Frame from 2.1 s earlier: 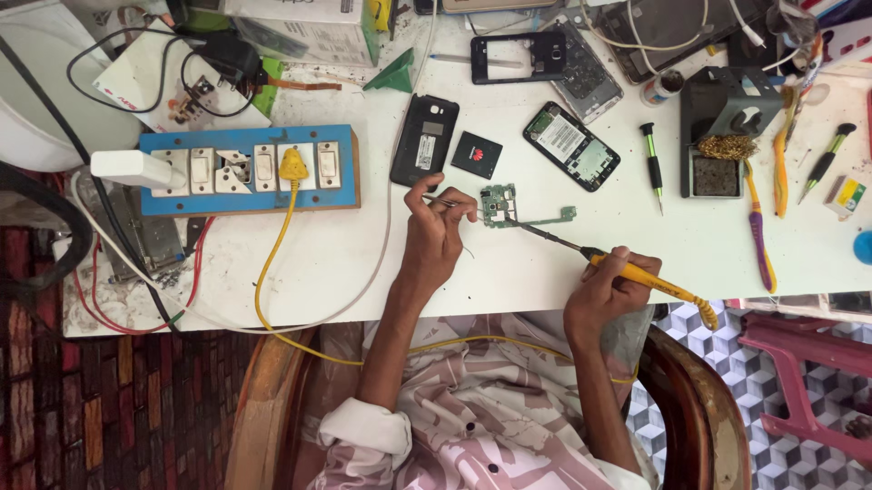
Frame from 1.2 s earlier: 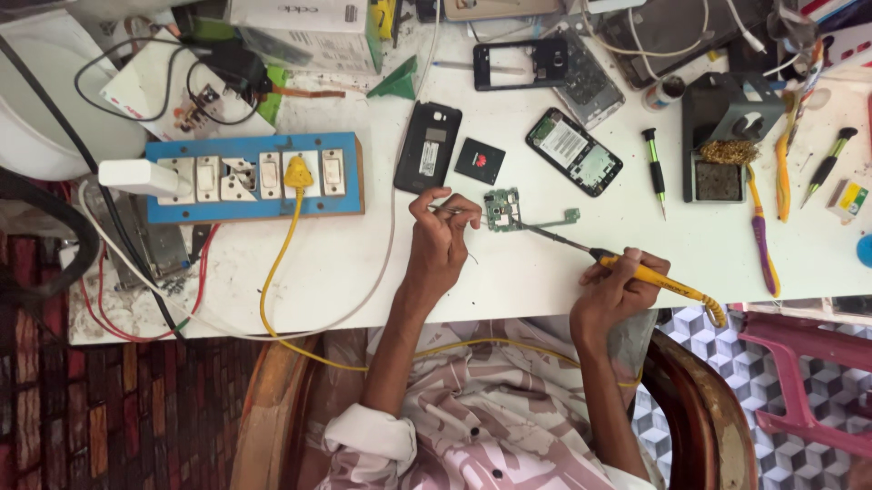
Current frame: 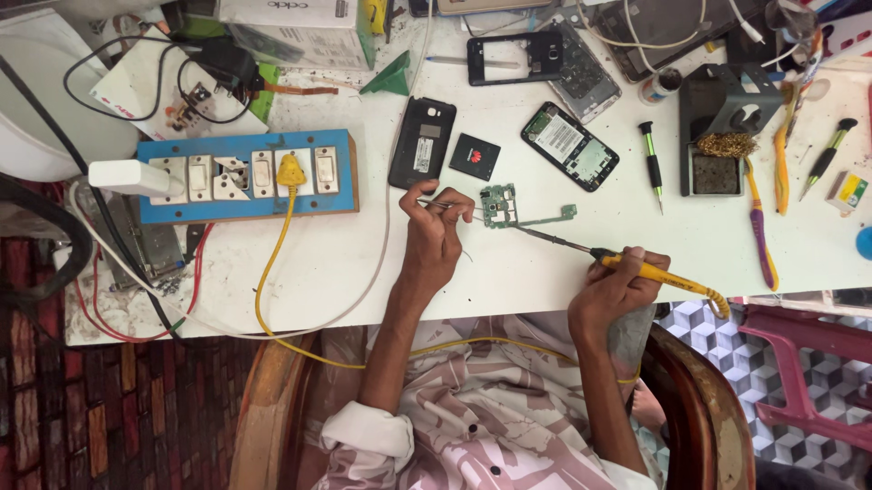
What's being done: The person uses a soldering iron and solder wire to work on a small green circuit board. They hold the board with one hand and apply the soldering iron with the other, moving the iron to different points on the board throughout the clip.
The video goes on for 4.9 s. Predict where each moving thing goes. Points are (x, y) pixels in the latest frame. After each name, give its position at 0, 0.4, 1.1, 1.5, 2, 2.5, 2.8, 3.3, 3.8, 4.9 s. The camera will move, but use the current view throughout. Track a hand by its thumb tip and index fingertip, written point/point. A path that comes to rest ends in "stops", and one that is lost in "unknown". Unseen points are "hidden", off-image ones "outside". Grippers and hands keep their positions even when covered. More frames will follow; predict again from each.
yellow soldering iron: (636, 267) (637, 268) (630, 261) (630, 263) (625, 268) (623, 271) stops
left hand: (453, 206)/(439, 186) (454, 203)/(440, 189) (454, 207)/(442, 183) (454, 201)/(441, 156) (454, 197)/(450, 157) (462, 193)/(452, 162) (451, 198)/(442, 178) (452, 202)/(444, 182) stops
right hand: (641, 249)/(628, 259) (643, 249)/(630, 261) (630, 241)/(620, 251) (630, 244)/(621, 253) (621, 247)/(616, 259) (620, 250)/(615, 261) (620, 253)/(615, 265) (609, 252)/(602, 265) (610, 251)/(604, 264) (617, 254)/(606, 265)

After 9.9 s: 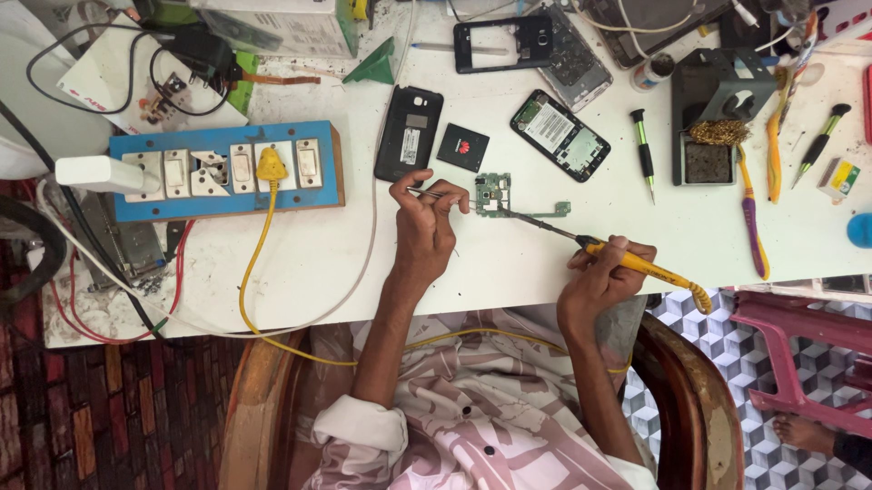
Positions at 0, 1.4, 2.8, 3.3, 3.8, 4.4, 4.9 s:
left hand: (443, 195)/(432, 177) (443, 196)/(430, 181) (445, 203)/(432, 187) stops

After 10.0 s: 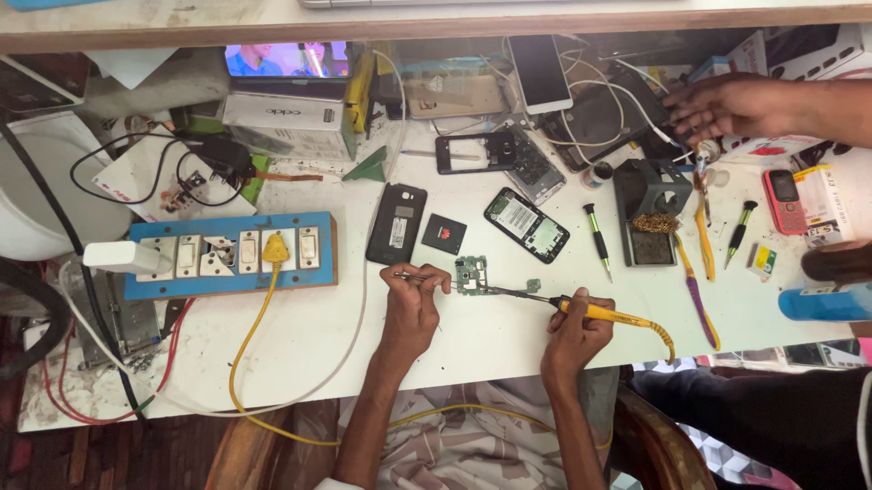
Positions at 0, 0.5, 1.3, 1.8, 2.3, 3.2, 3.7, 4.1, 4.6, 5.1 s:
yellow soldering iron: (591, 310) (589, 309) (596, 315) (592, 314) (600, 322) (606, 328) (601, 327) (597, 331) (596, 326) (590, 323)
small green circuit board: (473, 275) (473, 275) (473, 273) (472, 273) (471, 286) (467, 293) (459, 291) (456, 297) (464, 294) (463, 296)
left hand: (430, 276)/(416, 276) (428, 275)/(415, 275) (458, 277)/(451, 258) (474, 297)/(463, 253) (471, 313)/(462, 266) (469, 322)/(457, 267) (463, 319)/(450, 266) (460, 325)/(446, 274) (467, 321)/(457, 272) (462, 325)/(453, 278)
right hand: (582, 290)/(578, 305) (581, 289)/(575, 303) (591, 295)/(584, 310) (583, 293)/(580, 308) (595, 300)/(590, 316) (598, 307)/(593, 325) (592, 305)/(589, 323) (587, 308)/(585, 326) (586, 305)/(584, 323) (578, 302)/(577, 318)

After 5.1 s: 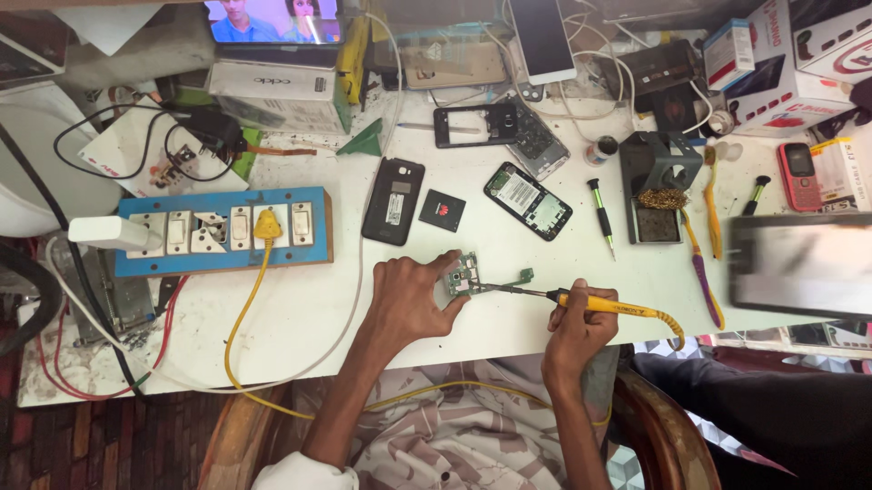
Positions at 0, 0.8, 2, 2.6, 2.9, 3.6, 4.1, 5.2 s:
yellow soldering iron: (591, 302) (616, 324) (587, 302) (583, 299) (585, 303) (583, 304) (584, 310) (586, 311)
small green circuit board: (462, 275) (483, 282) (462, 269) (457, 267) (460, 267) stops
metal tweezers: hidden hidden (446, 263) (447, 271) (438, 259) (414, 227) (406, 251) (405, 235)
left hand: (461, 304)/(452, 257) (483, 311)/(475, 263) (463, 294)/(455, 248) (461, 289)/(457, 242) (459, 278)/(447, 230) (403, 217)/(411, 199) (406, 243)/(411, 227) (393, 223)/(406, 213)
right hand: (579, 282)/(578, 297) (609, 302)/(606, 316) (579, 283)/(577, 295) (576, 279)/(574, 293) (577, 283)/(572, 298) (577, 282)/(570, 297) (580, 289)/(573, 303) (583, 291)/(576, 302)

